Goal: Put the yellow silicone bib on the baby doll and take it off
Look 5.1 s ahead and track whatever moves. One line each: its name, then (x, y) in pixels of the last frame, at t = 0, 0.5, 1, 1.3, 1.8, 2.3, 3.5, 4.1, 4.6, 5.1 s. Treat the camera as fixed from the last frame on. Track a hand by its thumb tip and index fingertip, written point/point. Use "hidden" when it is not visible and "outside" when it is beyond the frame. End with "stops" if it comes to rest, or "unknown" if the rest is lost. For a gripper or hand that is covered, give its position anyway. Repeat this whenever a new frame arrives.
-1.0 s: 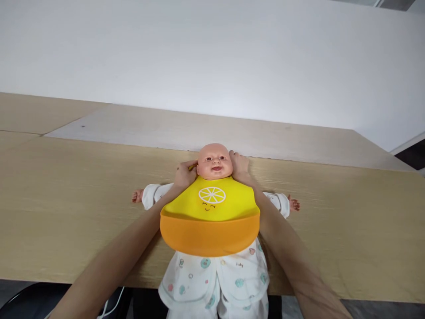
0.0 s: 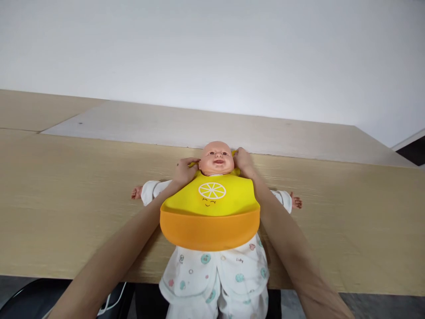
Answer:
yellow silicone bib with orange pocket: (211, 208) (214, 204) (258, 195) (330, 224) (350, 210) hidden (354, 213) stops
baby doll in white patterned pajamas: (215, 261) (215, 261) (215, 261) (215, 261) (215, 261) (215, 261) (231, 215) (229, 170) (224, 164) (224, 164)
left hand: (197, 166)/(202, 163) (203, 144)/(203, 147) unknown
right hand: (233, 158)/(235, 157) (218, 148)/(217, 151) (301, 146)/(295, 150) (387, 176)/(384, 179) (379, 176)/(381, 176) unknown

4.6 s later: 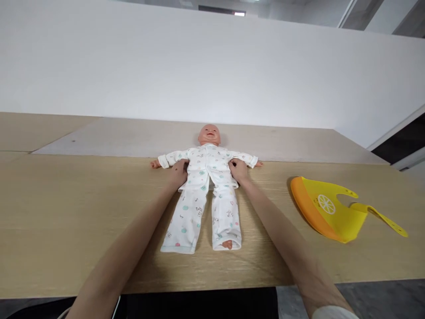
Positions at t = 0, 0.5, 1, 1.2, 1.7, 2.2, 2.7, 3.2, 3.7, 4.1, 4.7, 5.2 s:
left hand: (184, 170)/(189, 163) (173, 170)/(176, 166) (183, 185)/(186, 181) (180, 194)/(179, 198) (190, 213)/(181, 228) (183, 189)/(181, 193) (185, 196)/(183, 200) (182, 199)/(175, 205) (153, 170)/(149, 168) (155, 165)/(156, 162) (159, 179)/(158, 179) (167, 181)/(166, 182)
right hand: (231, 163)/(227, 165) (242, 166)/(239, 166) (238, 175)/(237, 177) (235, 192)/(239, 194) (231, 201)/(241, 207) (236, 184)/(239, 184) (236, 191)/(240, 193) (239, 196)/(242, 199) (245, 186)/(246, 189) stops

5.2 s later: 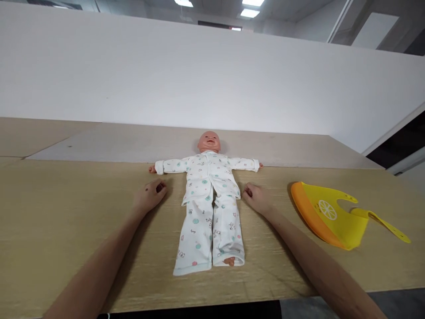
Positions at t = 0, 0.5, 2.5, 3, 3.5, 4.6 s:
yellow silicone bib with orange pocket: (327, 214) (327, 214) (327, 214) (323, 207) (274, 144) (202, 156)
left hand: (166, 188)/(165, 189) (167, 188)/(167, 188) (170, 188)/(173, 184) (170, 189)/(172, 185) (191, 151)/(194, 163) (164, 142)/(182, 141)
right hand: (245, 192)/(247, 195) (245, 192)/(247, 195) (361, 219)/(374, 240) (334, 199)/(337, 200) (299, 138)/(288, 129) (228, 142)/(224, 126)

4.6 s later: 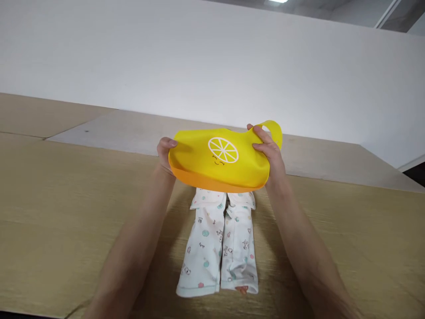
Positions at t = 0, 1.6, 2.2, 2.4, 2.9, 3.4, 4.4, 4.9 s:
yellow silicone bib with orange pocket: (220, 159) (223, 168) stops
baby doll in white patterned pajamas: (221, 198) (221, 198) (221, 198) (221, 198) (221, 198) (221, 198) (221, 198) (222, 189)
left hand: (180, 139)/(198, 138) (205, 157)/(200, 146) (199, 157)/(197, 150) (197, 155)/(197, 152) (204, 156)/(202, 151) (203, 155)/(203, 153) (205, 144)/(204, 146) (209, 137)/(215, 142)
right hand: (254, 146)/(250, 127) (243, 156)/(237, 151) (253, 153)/(250, 155) (251, 154)/(248, 157) (238, 159)/(239, 159) (242, 161)/(242, 157) (239, 152)/(238, 152) (234, 146)/(225, 149)

